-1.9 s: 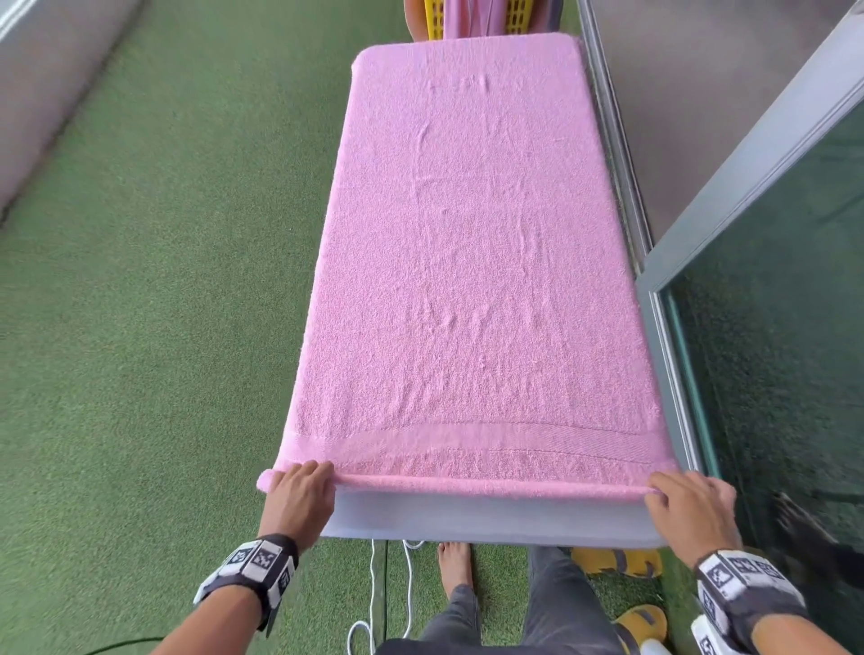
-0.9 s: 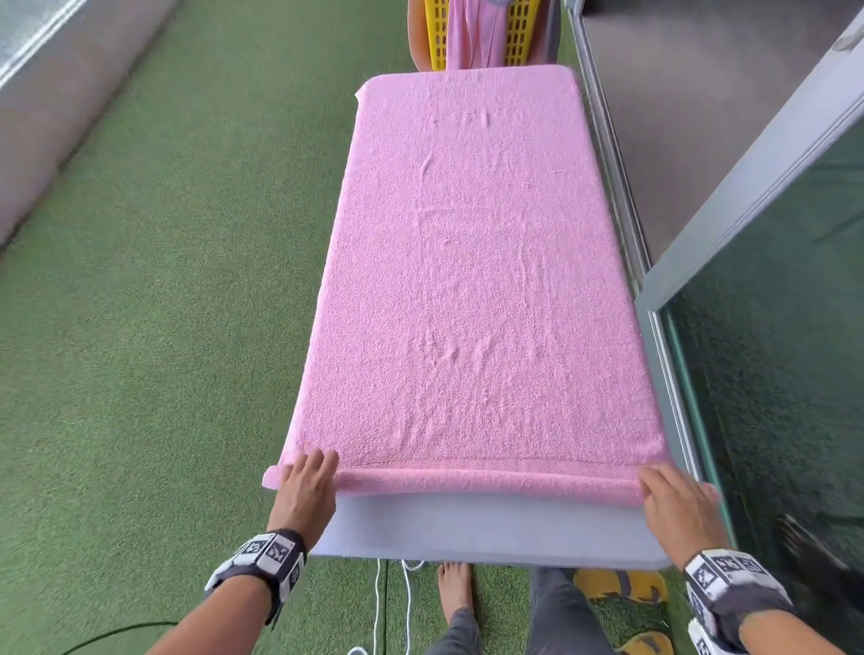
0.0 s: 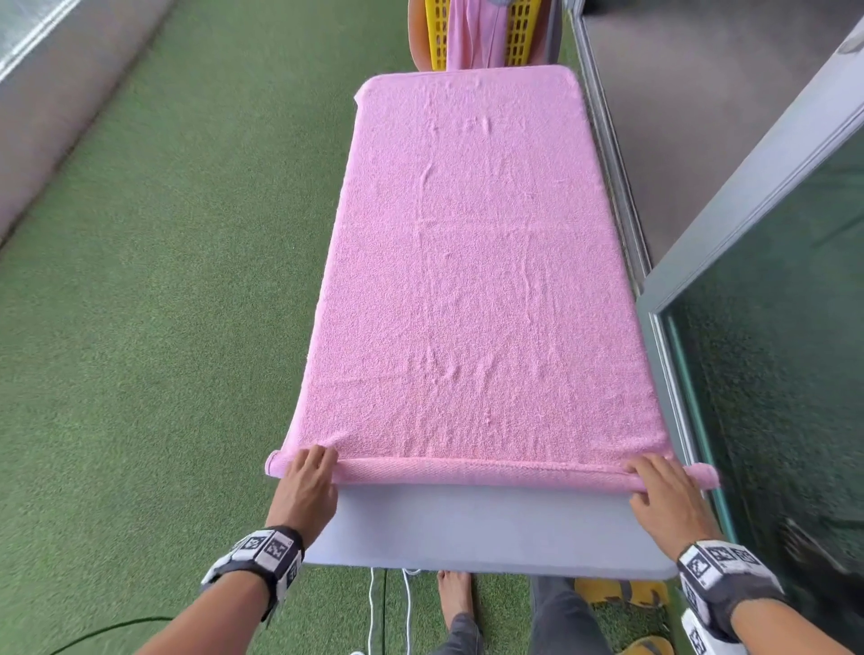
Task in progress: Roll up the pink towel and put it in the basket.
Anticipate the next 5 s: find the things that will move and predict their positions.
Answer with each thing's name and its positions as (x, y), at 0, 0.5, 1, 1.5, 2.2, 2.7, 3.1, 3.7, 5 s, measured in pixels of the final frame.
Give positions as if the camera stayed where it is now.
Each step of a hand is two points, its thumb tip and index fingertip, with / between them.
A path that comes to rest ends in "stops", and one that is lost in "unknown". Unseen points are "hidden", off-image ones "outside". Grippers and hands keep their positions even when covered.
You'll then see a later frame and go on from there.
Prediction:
pink towel: (479, 284) (482, 281) (481, 291) (479, 315) (480, 307) (480, 306) (477, 306) (475, 326) (477, 308)
left hand: (320, 496)/(333, 469) (316, 482)/(333, 464) (323, 497)/(339, 483) (305, 532)/(324, 512) (323, 514)/(333, 488) (341, 518)/(347, 474) (332, 490)/(346, 473) (362, 561)/(352, 500) (360, 500)/(359, 466)
right hand: (641, 504)/(626, 481) (645, 504)/(635, 492) (638, 496)/(622, 478) (655, 540)/(642, 532) (640, 513)/(631, 476) (623, 491)/(616, 457) (627, 482)/(615, 457) (613, 536)/(601, 494) (593, 472)/(593, 442)

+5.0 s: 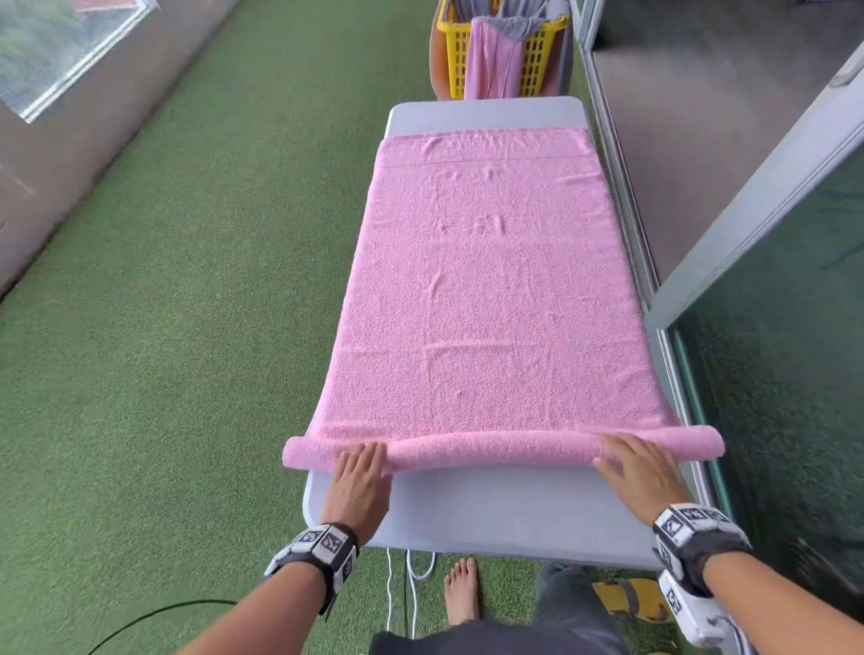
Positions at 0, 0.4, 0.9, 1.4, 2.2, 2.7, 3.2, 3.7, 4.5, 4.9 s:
pink towel: (493, 308) (496, 308) (494, 311) (493, 320) (492, 319) (491, 317) (499, 323) (492, 360) (490, 366) (501, 371)
left hand: (380, 481)/(380, 451) (368, 455)/(376, 423) (383, 474)/(381, 443) (387, 477)/(378, 437) (369, 446)/(373, 415) (365, 451)/(372, 415) (405, 456)/(421, 422) (350, 495)/(374, 473) (369, 468)/(369, 444) (388, 492)/(407, 467)
right hand: (600, 463)/(600, 435) (610, 443)/(602, 423) (596, 454)/(595, 424) (587, 477)/(585, 438) (588, 431)/(580, 406) (579, 421)/(575, 394) (657, 468)/(645, 435) (619, 529)/(613, 497) (605, 474)/(597, 448) (637, 504)/(627, 476)

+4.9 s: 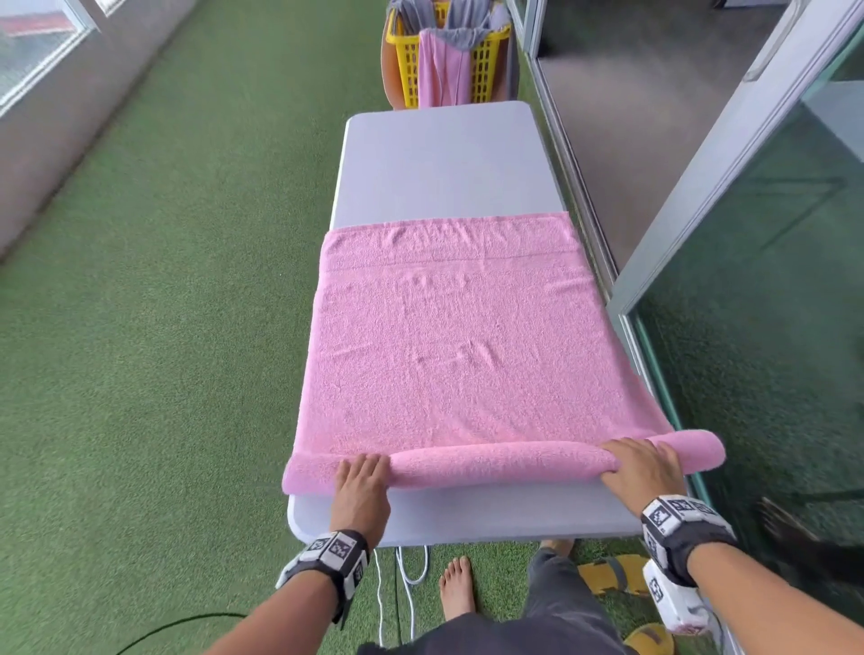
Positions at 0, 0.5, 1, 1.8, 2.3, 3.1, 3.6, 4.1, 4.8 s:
pink towel: (473, 362) (468, 381) (472, 379) (474, 410) (476, 414) (474, 412) (474, 432) (478, 454) (487, 456)
left hand: (373, 491)/(390, 465) (354, 494)/(358, 466) (365, 482)/(352, 445) (366, 503)/(361, 497) (367, 499)/(360, 496) (367, 508)/(359, 466) (358, 515)/(356, 476) (355, 496)/(352, 474) (377, 513)/(367, 476)
right hand: (609, 473)/(598, 448) (600, 460)/(588, 437) (588, 463)/(586, 432) (598, 492)/(588, 457) (608, 491)/(598, 458) (610, 504)/(597, 452) (602, 506)/(592, 458) (624, 498)/(608, 480) (623, 513)/(597, 462)

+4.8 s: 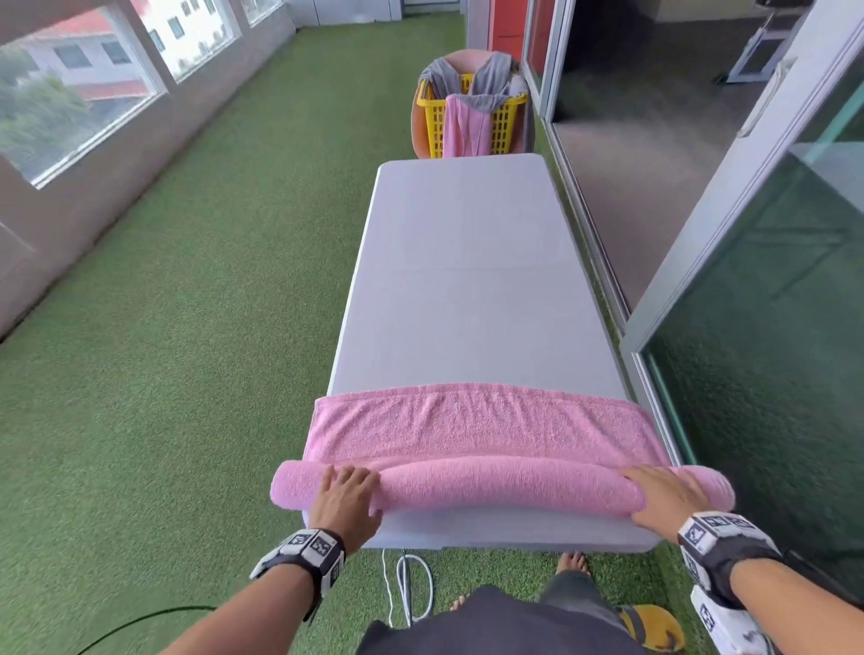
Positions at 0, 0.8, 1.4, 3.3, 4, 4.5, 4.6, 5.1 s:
pink towel: (497, 459) (502, 445) (501, 429) hidden hidden hidden hidden hidden
left hand: (388, 507)/(381, 473) (390, 479)/(383, 435) (391, 452)/(387, 411) unknown
right hand: (630, 522)/(604, 472) (596, 477)/(593, 431) (582, 456)/(586, 406) unknown

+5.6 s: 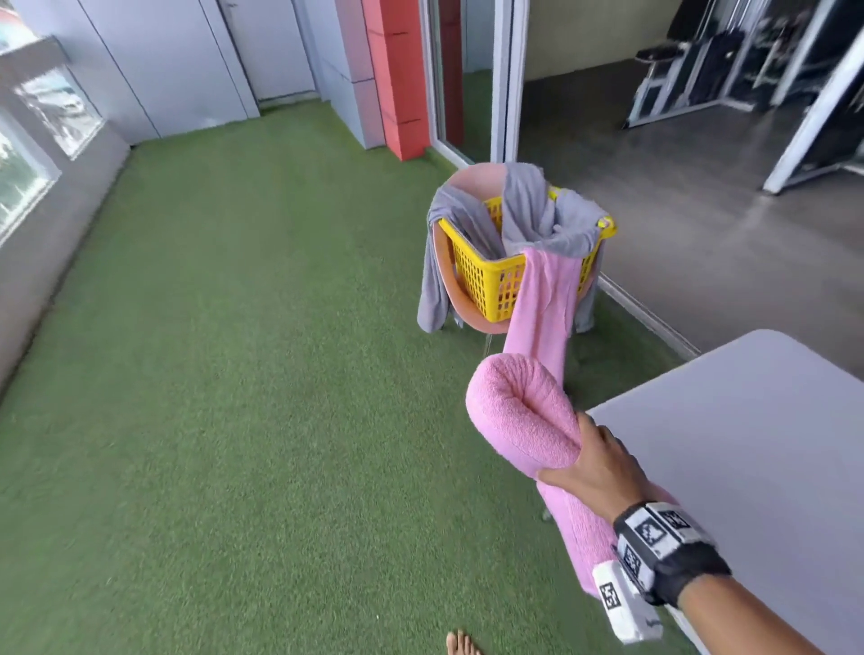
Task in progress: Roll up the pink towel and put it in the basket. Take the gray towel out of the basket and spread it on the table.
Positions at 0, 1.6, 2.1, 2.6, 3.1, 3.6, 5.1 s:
pink towel: (544, 308) (544, 308) (544, 308) (550, 301) (542, 307) (553, 264) (622, 267)

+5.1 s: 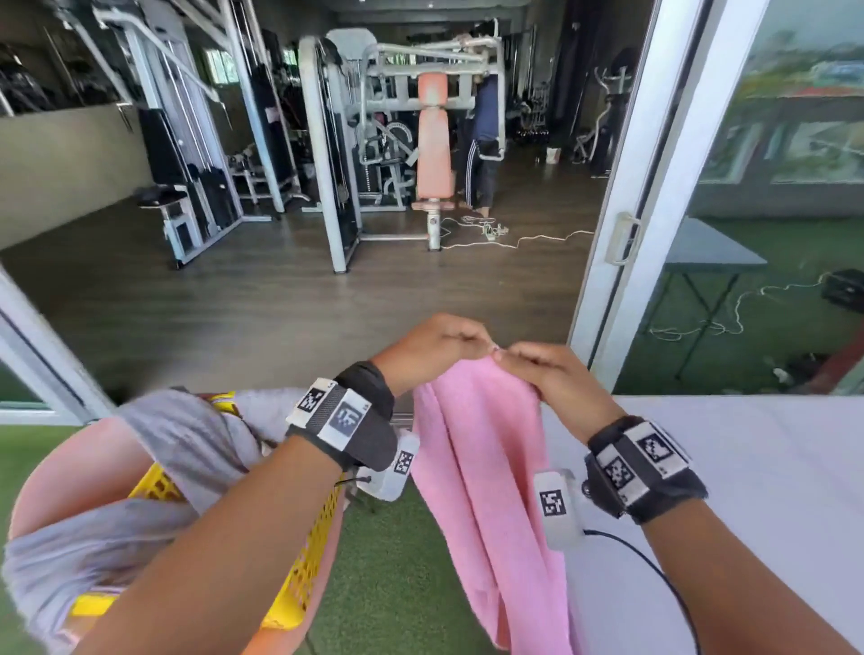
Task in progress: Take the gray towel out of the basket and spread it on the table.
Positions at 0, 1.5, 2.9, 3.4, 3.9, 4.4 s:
pink towel: (493, 493) (400, 542) (389, 484) (379, 482) (375, 483) (376, 475)
left hand: (487, 351)/(493, 357) (385, 405)/(402, 409) (349, 324)/(352, 334) (353, 328)/(356, 338) (371, 343)/(388, 364) (330, 314)/(340, 330)
right hand: (495, 358)/(506, 383) (375, 367)/(391, 393) (374, 346)/(390, 371) (376, 346)/(405, 376) (381, 299)/(385, 326) (354, 350)/(365, 371)

